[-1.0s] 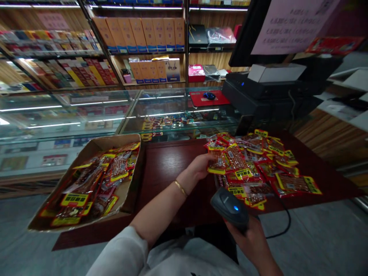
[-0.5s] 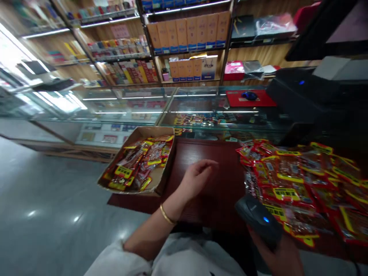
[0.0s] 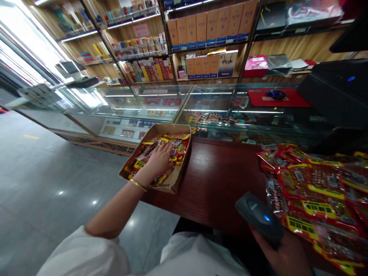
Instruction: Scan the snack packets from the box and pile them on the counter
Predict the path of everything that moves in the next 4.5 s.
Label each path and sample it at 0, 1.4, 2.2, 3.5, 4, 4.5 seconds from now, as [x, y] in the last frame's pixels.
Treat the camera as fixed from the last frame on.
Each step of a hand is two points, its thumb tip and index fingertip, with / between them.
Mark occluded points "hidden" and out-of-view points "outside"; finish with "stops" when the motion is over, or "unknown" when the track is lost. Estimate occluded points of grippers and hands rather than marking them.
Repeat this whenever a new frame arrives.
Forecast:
black barcode scanner: [260, 219] [252, 219] [259, 226] hidden hidden hidden
yellow-ended spicy strip packet: hidden [226, 177] [225, 171] [263, 151] stops
small clear snack packet: hidden hidden hidden [171, 156] [166, 157] [181, 152]
left hand: [171, 163]/[173, 147] [214, 176]/[215, 170] [214, 174]/[215, 168] [164, 167]/[165, 159] [161, 162]/[159, 151] [173, 157]/[174, 154]
right hand: [254, 230]/[252, 226] [245, 228]/[243, 226] [251, 233]/[248, 229] unknown

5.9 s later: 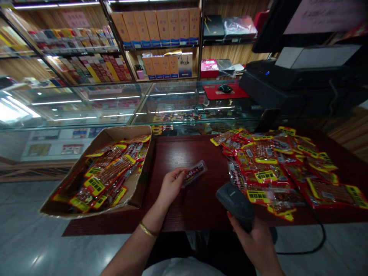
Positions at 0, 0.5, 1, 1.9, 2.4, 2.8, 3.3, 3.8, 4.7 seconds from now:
black barcode scanner: [236, 204] [249, 212] [246, 211] [241, 210] [237, 203] [227, 194] [225, 195] [241, 205] hidden
small clear snack packet: [194, 172] [243, 139] hidden hidden hidden hidden hidden hidden hidden
yellow-ended spicy strip packet: hidden hidden hidden [180, 145] [191, 170] [192, 169] [193, 170] [202, 164] [266, 145]
left hand: [190, 171]/[191, 170] [242, 134]/[243, 134] [126, 168]/[130, 158] [171, 163]/[176, 149] [193, 178]/[190, 154] [194, 178]/[191, 155] [194, 179]/[192, 156] [206, 170]/[202, 156] [199, 164]/[201, 151]
right hand: [230, 214]/[229, 214] [242, 221]/[239, 219] unknown

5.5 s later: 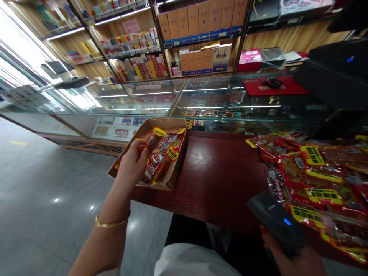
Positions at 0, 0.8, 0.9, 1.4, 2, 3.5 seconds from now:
black barcode scanner: [278, 222] [275, 208] [275, 208] [272, 208] [266, 206] hidden
yellow-ended spicy strip packet: [151, 143] [223, 174] [224, 174] [223, 174] [223, 176] hidden
left hand: [151, 150]/[151, 145] [224, 175]/[235, 167] [223, 175]/[235, 167] [222, 176]/[236, 168] [222, 178]/[237, 173] [170, 153]/[170, 147]
right hand: [265, 230]/[263, 230] [265, 218]/[263, 214] [264, 219]/[262, 214] [262, 217]/[261, 213] [259, 215]/[258, 212] unknown

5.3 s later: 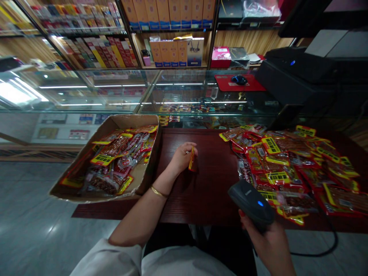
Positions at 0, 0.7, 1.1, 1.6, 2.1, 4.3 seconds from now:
black barcode scanner: [252, 205] [250, 204] [246, 204] [242, 199] [243, 198] hidden
yellow-ended spicy strip packet: [193, 159] [199, 164] [198, 162] [198, 167] [199, 168] hidden
left hand: [196, 154]/[197, 156] [198, 164]/[199, 152] [197, 159]/[201, 153] [195, 171]/[209, 159] [195, 173]/[209, 160] [128, 159]/[129, 162]
right hand: [240, 215]/[239, 211] [238, 216]/[237, 214] [236, 216]/[234, 213] [233, 209]/[232, 205] [234, 209]/[233, 206] unknown

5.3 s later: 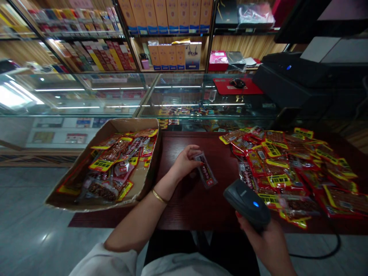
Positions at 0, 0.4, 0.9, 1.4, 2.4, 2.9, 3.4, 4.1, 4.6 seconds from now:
black barcode scanner: [248, 204] [248, 205] [241, 201] [241, 203] [277, 220] [282, 227] [245, 209] [251, 214] [259, 212]
small clear snack packet: [205, 170] [209, 165] [210, 158] [209, 157] [311, 164] [328, 180] stops
small clear snack packet: hidden hidden hidden hidden hidden hidden hidden [134, 144] [211, 166]
left hand: [204, 165]/[200, 150] [205, 161]/[198, 157] [204, 155]/[205, 151] [201, 154]/[202, 151] [314, 169]/[323, 159] [297, 171]/[306, 164] [121, 167]/[122, 159] [129, 149]/[129, 149] [211, 160]/[210, 164]
right hand: [238, 216]/[236, 214] [238, 217]/[236, 215] [234, 212]/[233, 210] [233, 213]/[232, 211] [269, 226]/[263, 218] [273, 233]/[267, 230] [237, 224]/[235, 220] [242, 226]/[241, 224] [247, 222]/[245, 218]

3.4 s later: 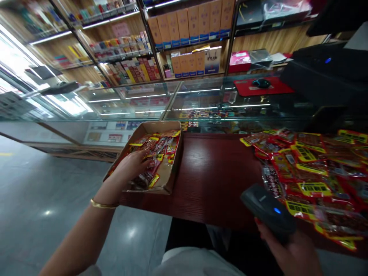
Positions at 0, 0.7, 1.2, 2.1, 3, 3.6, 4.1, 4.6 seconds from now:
black barcode scanner: [269, 212] [276, 219] [286, 216] [280, 211] [278, 208] [277, 211] [277, 210] [286, 217]
small clear snack packet: hidden [163, 141] [231, 165] hidden [230, 165] stops
left hand: [152, 160]/[152, 154] [159, 145]/[159, 146] [231, 159]/[230, 162] unknown
right hand: [259, 224]/[257, 221] [265, 229]/[265, 228] [271, 224]/[269, 221] [267, 218]/[267, 216] [272, 217]/[267, 210] [273, 219]/[267, 212] [273, 219]/[267, 213] [280, 226]/[274, 218]

